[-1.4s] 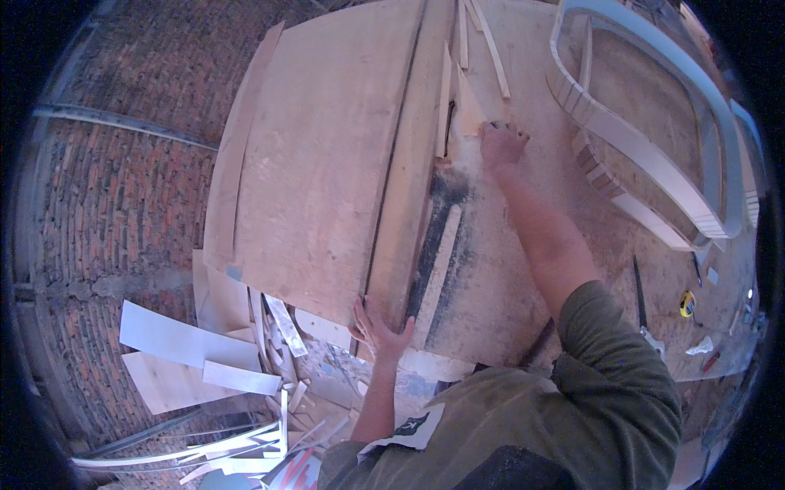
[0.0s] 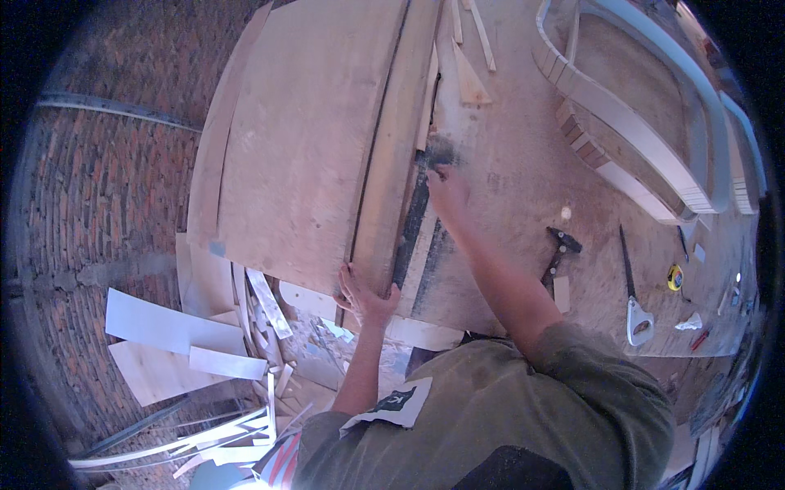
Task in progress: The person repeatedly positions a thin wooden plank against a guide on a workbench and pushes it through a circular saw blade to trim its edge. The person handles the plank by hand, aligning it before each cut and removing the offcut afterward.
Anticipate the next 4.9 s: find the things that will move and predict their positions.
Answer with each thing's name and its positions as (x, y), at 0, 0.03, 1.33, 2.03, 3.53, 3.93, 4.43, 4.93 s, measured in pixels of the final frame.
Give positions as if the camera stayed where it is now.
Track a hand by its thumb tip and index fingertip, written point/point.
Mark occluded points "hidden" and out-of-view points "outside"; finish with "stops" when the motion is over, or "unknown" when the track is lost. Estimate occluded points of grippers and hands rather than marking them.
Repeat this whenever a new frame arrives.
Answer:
triangular wooden plank: (470, 82) (470, 82) (470, 82) (470, 82) (470, 82) (464, 78) (474, 105) (419, 204)
thin pointed wooden offcut strip: (428, 99) (428, 99) (421, 136) (413, 188) (287, 107) stops
left hand: (393, 288)/(348, 264) (393, 288)/(348, 264) (400, 286)/(363, 259) (400, 278)/(361, 257) (393, 290)/(358, 263) (393, 293)/(360, 266) (398, 291)/(363, 264) (405, 276)/(376, 247)
right hand: (430, 172)/(436, 169) (428, 167)/(434, 165) (422, 178)/(428, 178) (407, 239)/(412, 237) (504, 118)/(507, 115) (468, 105)/(478, 95) (474, 137)/(489, 123) (433, 235)/(434, 226)

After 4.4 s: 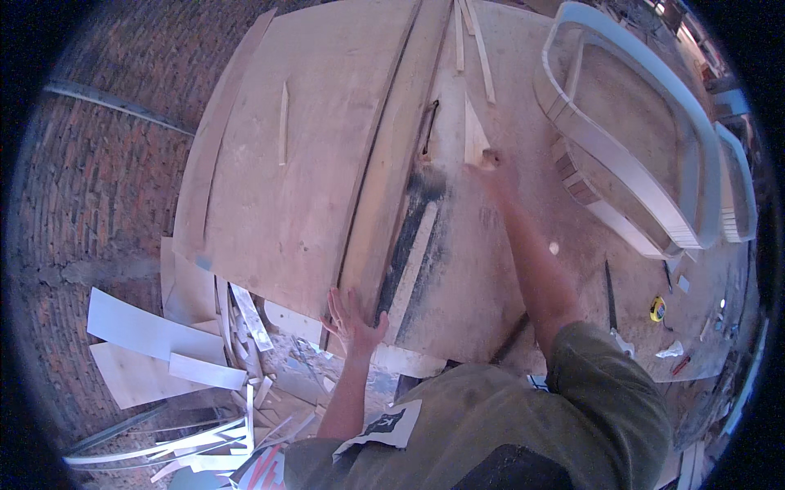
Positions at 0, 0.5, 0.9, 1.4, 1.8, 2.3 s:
triangular wooden plank: (473, 137) (410, 235) (412, 212) (419, 187) (422, 178) (426, 163)
left hand: (383, 316)/(351, 288) (392, 302)/(364, 273) (398, 252)/(401, 236) (398, 218)/(402, 212) (398, 210)/(402, 207) (400, 195)/(405, 190)
right hand: (470, 168)/(486, 153) (422, 264)/(423, 255) (422, 243)/(423, 232) (425, 220)/(426, 208) (425, 208)/(426, 200) (430, 192)/(427, 186)

